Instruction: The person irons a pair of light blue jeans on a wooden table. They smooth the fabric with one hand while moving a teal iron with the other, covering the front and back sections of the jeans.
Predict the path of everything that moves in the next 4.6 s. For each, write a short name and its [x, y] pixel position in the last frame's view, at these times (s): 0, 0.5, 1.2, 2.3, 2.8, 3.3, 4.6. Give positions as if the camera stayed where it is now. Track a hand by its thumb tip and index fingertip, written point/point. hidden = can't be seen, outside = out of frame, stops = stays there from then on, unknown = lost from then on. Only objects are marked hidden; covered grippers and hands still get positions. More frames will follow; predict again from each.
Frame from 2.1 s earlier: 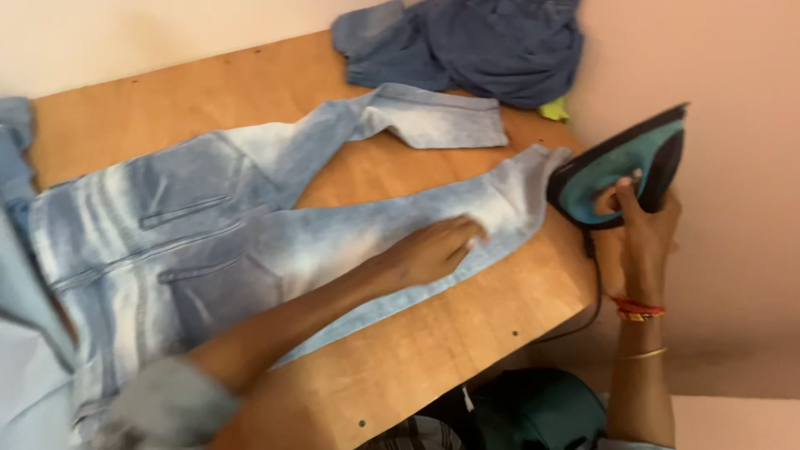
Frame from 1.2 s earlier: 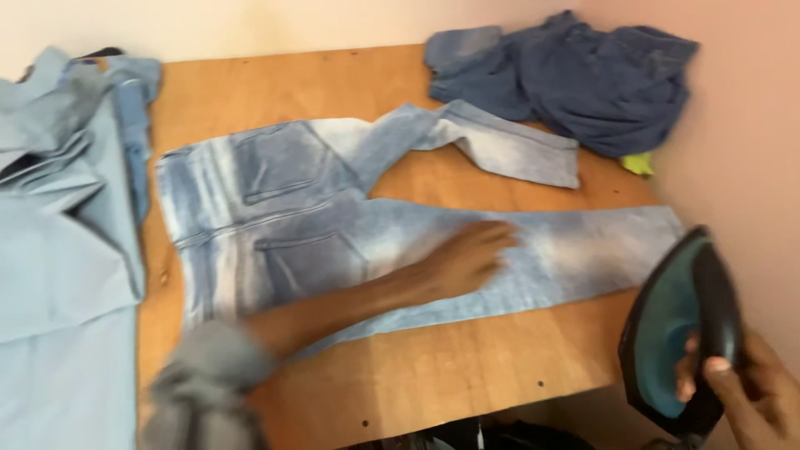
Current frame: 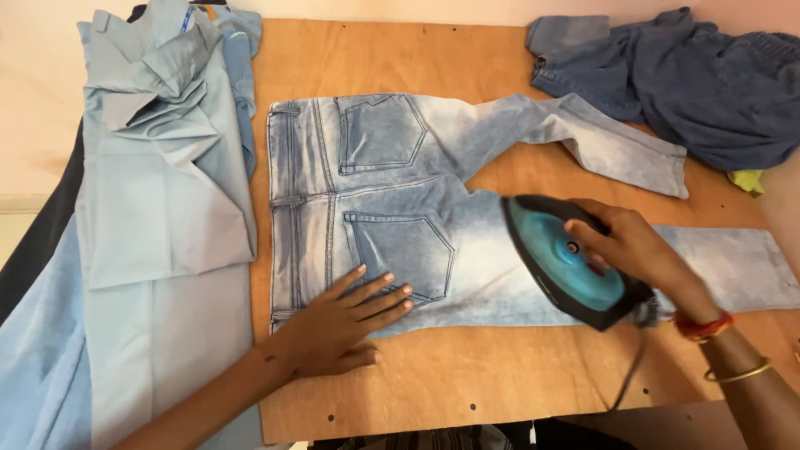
teal and black iron: [575, 260] [544, 245] [471, 269] [529, 280] [565, 284] [570, 291] [484, 269]
left hand: [385, 360]/[409, 304] [337, 223]/[337, 195] [317, 214]/[331, 193] [367, 262]/[366, 245] [371, 282]/[371, 269] [360, 325]/[388, 296] [362, 250]/[373, 205]
right hand: [567, 239]/[558, 218] [529, 239]/[511, 208] [457, 250]/[439, 224] [514, 257]/[500, 256] [563, 272]/[545, 260] [553, 265]/[528, 255] [488, 233]/[484, 222]

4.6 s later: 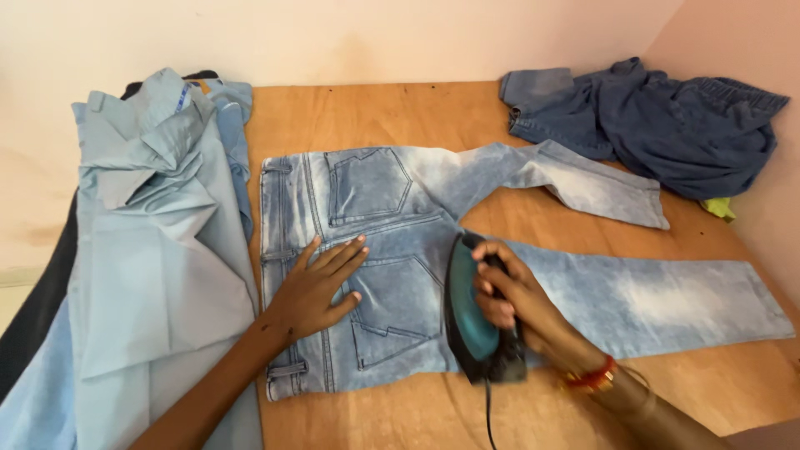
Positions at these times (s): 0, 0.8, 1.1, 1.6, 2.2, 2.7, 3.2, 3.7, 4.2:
teal and black iron: [481, 307] [507, 290] [545, 332] [580, 359] [609, 326] [634, 314] [670, 325] [715, 322] [733, 300]
left hand: [357, 297]/[365, 250] [356, 290]/[361, 242] [357, 290]/[362, 242] [352, 293]/[363, 247] [351, 298]/[361, 250] [372, 324]/[374, 271] [377, 339]/[380, 282] stops
right hand: [482, 271]/[477, 261] [512, 254]/[508, 244] [549, 287]/[543, 280] [585, 312]/[573, 305] [619, 288]/[611, 279] [648, 275]/[640, 268] [683, 290]/[674, 281] [733, 284]/[728, 273] [748, 264]/[734, 250]

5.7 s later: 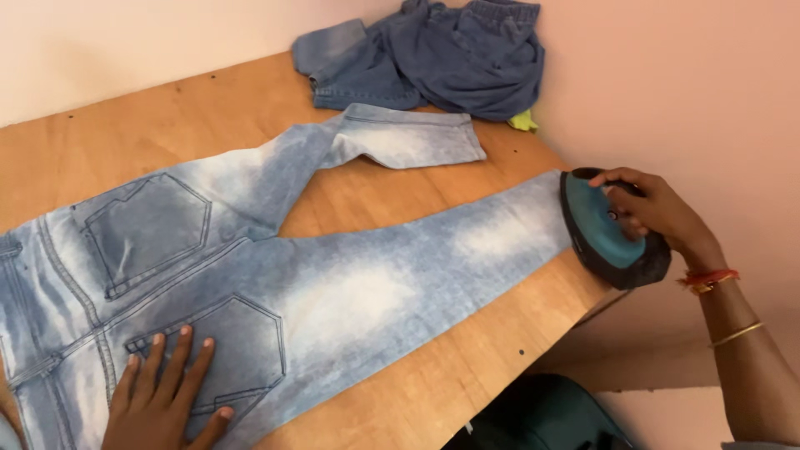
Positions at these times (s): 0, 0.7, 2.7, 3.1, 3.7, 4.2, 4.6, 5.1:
teal and black iron: [611, 228] [604, 200] hidden hidden [362, 300] [387, 297] [402, 334] [352, 338]
left hand: [230, 406]/[205, 341] [234, 402]/[208, 339] outside outside [236, 401]/[234, 357] [226, 386]/[227, 346] [149, 384]/[137, 341] [61, 391]/[37, 397]
right hand: [603, 186]/[591, 183] [593, 167]/[579, 163] unknown

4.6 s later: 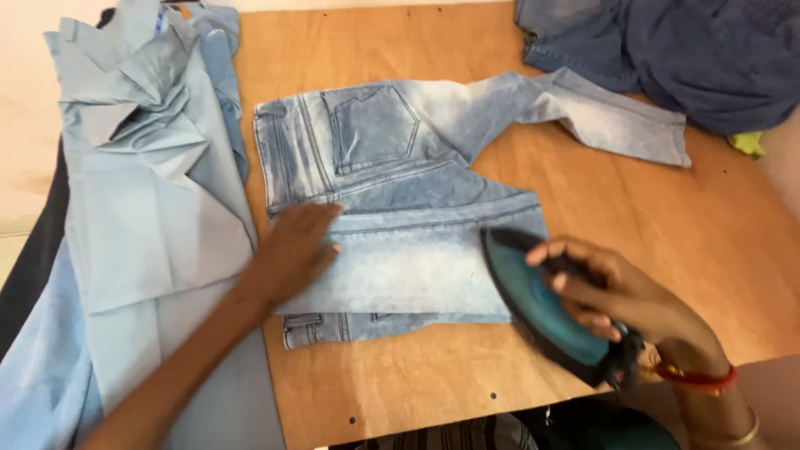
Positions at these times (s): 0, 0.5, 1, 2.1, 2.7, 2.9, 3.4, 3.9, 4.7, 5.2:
teal and black iron: [558, 306] [503, 288] [478, 304] [431, 303] [400, 283] [402, 283] [397, 275] [428, 277] [469, 311] [484, 275]
left hand: [340, 249]/[342, 213] [284, 225]/[267, 222] [292, 231]/[278, 228] [290, 217]/[281, 219] [290, 225]/[278, 218] [287, 228]/[285, 233] [390, 231]/[420, 250] [457, 229]/[467, 242] [508, 256]/[507, 264] [515, 229]/[517, 243]
right hand: [548, 278]/[528, 260] [523, 281]/[512, 280] [480, 288]/[465, 293] [422, 273]/[401, 276] [419, 216]/[378, 212] [462, 214]/[454, 212] [495, 219]/[490, 218] [521, 192]/[516, 175] [519, 189]/[516, 173] [509, 191]/[514, 165]

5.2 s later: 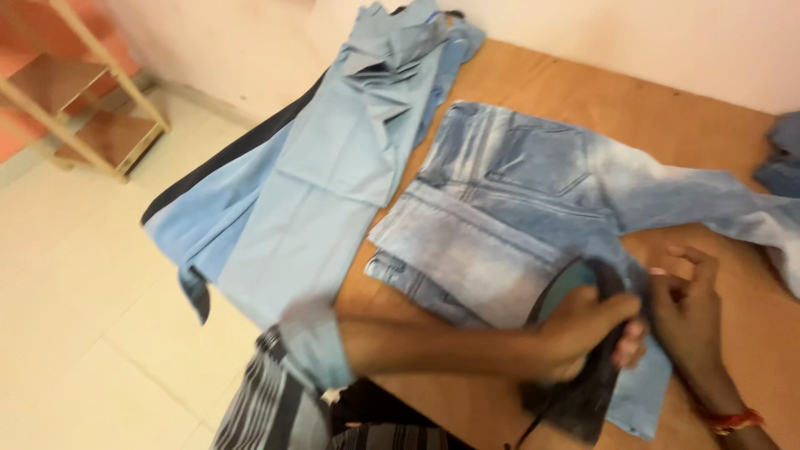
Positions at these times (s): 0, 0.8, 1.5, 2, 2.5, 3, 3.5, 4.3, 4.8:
teal and black iron: [576, 344] [552, 318] [510, 306] [487, 297] [455, 280] [422, 264] [405, 249] [439, 271] [472, 279]
left hand: [638, 305]/[633, 320] [612, 278]/[598, 298] [564, 254]/[553, 264] [532, 247]/[525, 257] [496, 227]/[493, 245] [460, 207]/[458, 224] [435, 196]/[437, 212] [494, 230]/[487, 243] [533, 237]/[527, 253]
right hand: [654, 273]/[675, 250] [640, 279]/[657, 256] [633, 282]/[643, 262] [634, 285]/[632, 276] [632, 289]/[629, 282] [634, 285]/[629, 278] [636, 285]/[632, 277] [632, 283]/[626, 278] [638, 279]/[637, 263]

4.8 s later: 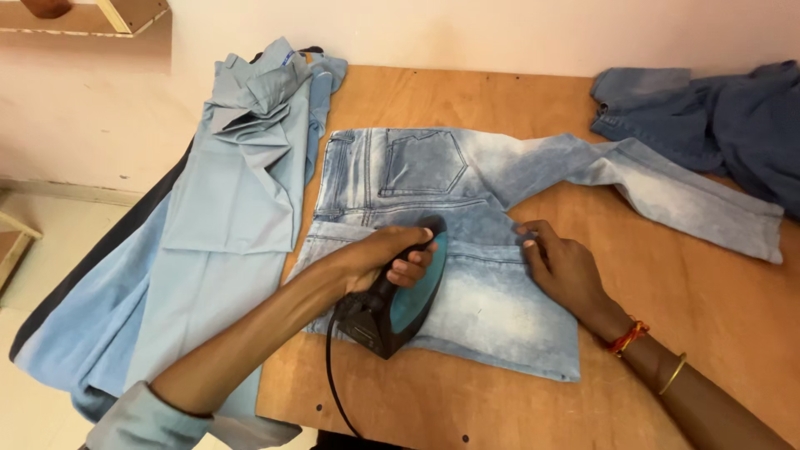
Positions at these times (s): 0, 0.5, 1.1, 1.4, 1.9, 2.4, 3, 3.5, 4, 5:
teal and black iron: [395, 290] [403, 298] [513, 296] [514, 298] [501, 299] [499, 307] [503, 307] [516, 297] [550, 305] [578, 302]
left hand: [427, 236]/[427, 251] [436, 241]/[437, 257] [535, 250]/[548, 271] [441, 252]/[431, 259] [403, 253]/[400, 253] stops
right hand: [526, 241]/[522, 226] [528, 236]/[527, 219] [519, 307]/[524, 231] [509, 279]/[509, 225] [497, 274]/[479, 234] [493, 282]/[478, 240] [507, 271]/[491, 240] [526, 258]/[515, 251] [555, 266]/[548, 255] [589, 268]/[580, 253]

